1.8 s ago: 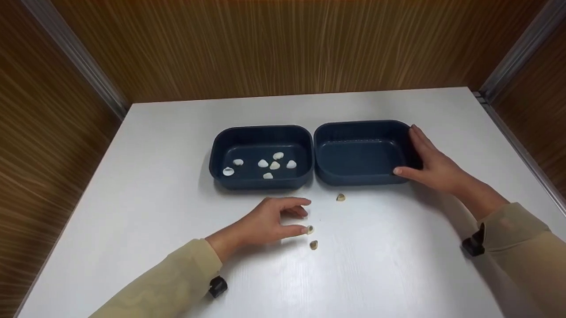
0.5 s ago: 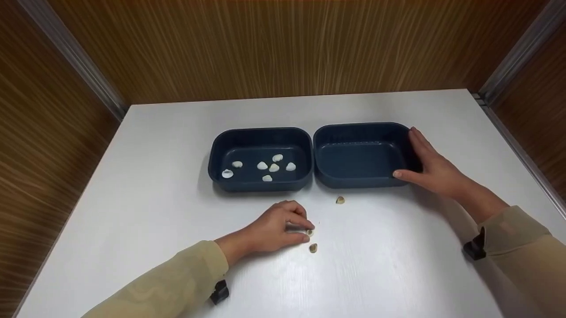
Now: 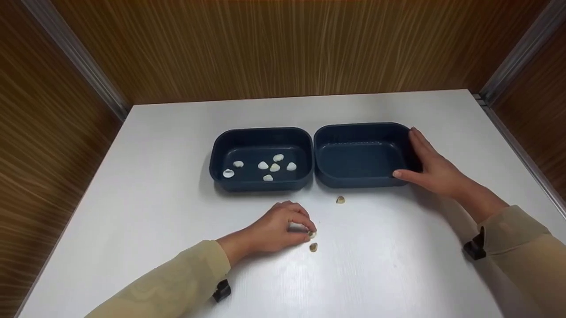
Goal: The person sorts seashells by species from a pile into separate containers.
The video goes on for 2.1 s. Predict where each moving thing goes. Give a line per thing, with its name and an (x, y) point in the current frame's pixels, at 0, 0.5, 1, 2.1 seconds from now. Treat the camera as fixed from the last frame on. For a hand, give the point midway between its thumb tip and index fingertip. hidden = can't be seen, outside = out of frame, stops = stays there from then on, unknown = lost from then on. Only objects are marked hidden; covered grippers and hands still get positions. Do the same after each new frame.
brown and white seashell: (312, 233) (313, 226) (325, 169) (337, 162)
left hand: (317, 233) (317, 226) (333, 169) unknown

